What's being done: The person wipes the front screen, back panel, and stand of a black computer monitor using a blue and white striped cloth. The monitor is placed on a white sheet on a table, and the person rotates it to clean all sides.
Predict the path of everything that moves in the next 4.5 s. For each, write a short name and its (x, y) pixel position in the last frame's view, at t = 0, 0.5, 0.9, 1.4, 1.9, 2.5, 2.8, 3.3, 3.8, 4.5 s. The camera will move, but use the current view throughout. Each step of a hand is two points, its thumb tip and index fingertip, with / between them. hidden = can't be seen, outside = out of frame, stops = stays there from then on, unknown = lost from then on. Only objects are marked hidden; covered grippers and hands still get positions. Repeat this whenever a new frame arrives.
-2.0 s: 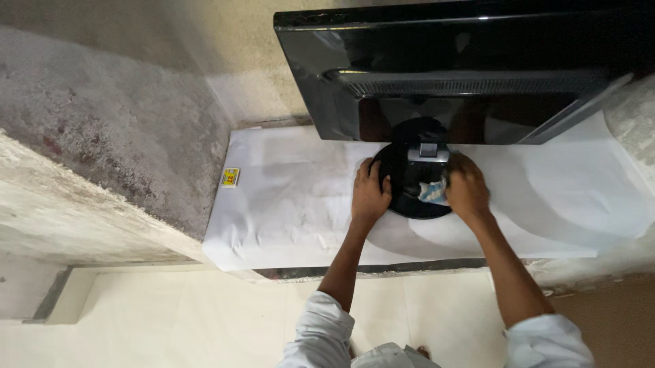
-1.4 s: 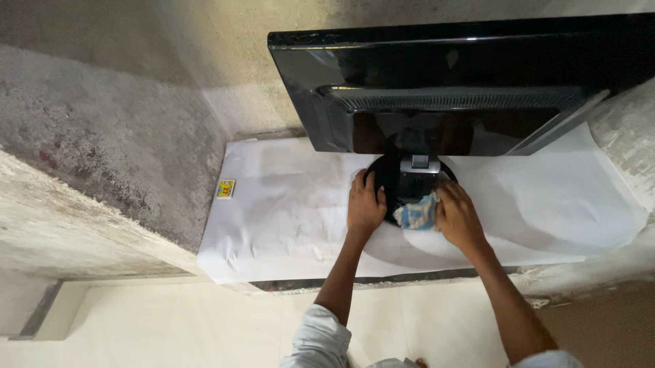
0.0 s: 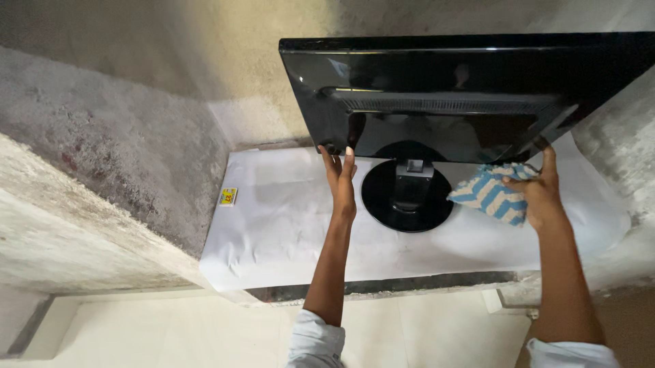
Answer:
black computer monitor: (445, 107) (443, 115) (460, 126) (419, 119) (428, 110) (444, 97) (451, 99) (448, 98) (447, 99) (440, 100)
blue and white striped cloth: (493, 194) (517, 220) (491, 279) (386, 259) (355, 241) (404, 134) (405, 156) (364, 152) (487, 79) (399, 138)
left hand: (350, 151)/(321, 145) (357, 138)/(343, 135) (389, 113)/(386, 107) (383, 130)/(391, 126) (311, 137)/(329, 140) (307, 101)/(310, 106) (308, 97)/(310, 105) (307, 100)/(308, 106) (309, 101)/(308, 107) (306, 104)/(300, 106)
right hand: (504, 181)/(535, 136) (531, 202)/(539, 166) (504, 267)/(525, 231) (395, 262)/(379, 224) (361, 223)/(341, 192) (443, 93)/(446, 83) (430, 128)/(430, 104) (353, 126)/(341, 99) (516, 25)/outside (401, 117)/(388, 87)

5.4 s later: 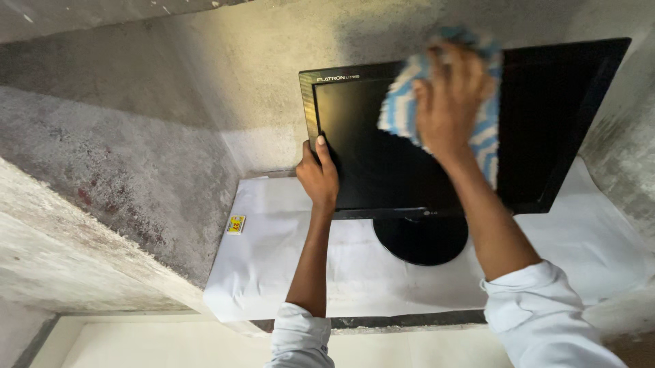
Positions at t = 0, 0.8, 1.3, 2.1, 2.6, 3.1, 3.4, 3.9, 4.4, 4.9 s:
blue and white striped cloth: (442, 102) (426, 97) (544, 98) (456, 119) (372, 140) (413, 191) (500, 171) (531, 165) (499, 248) (511, 257)
left hand: (320, 138)/(315, 141) (317, 140)/(317, 142) (317, 138)/(318, 143) (321, 138)/(320, 147) (312, 143)/(318, 143) (315, 142)/(321, 147) (321, 140)/(322, 142) (332, 142)/(309, 130) (351, 207)/(318, 199) (382, 227)/(361, 221)
right hand: (416, 80)/(429, 50) (390, 65)/(410, 54) (542, 73)/(560, 46) (410, 113)/(428, 79) (326, 150)/(320, 122) (367, 201)/(362, 173) (462, 169)/(475, 136) (501, 153)/(521, 128) (485, 246)/(494, 234) (473, 222)/(479, 247)

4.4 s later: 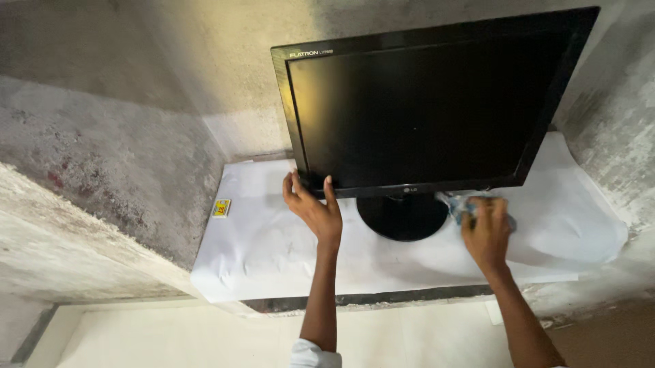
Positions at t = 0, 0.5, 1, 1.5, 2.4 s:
blue and white striped cloth: (473, 211) (477, 214) (466, 272) stops
left hand: (327, 178)/(293, 172) (355, 194)/(335, 191) (345, 192)/(354, 228) (350, 212)/(352, 248) (381, 222)/(383, 256)
right hand: (464, 212)/(472, 200) (447, 186)/(455, 212) (469, 185)/(440, 219) (492, 221)/(462, 252) (518, 236)/(482, 266)

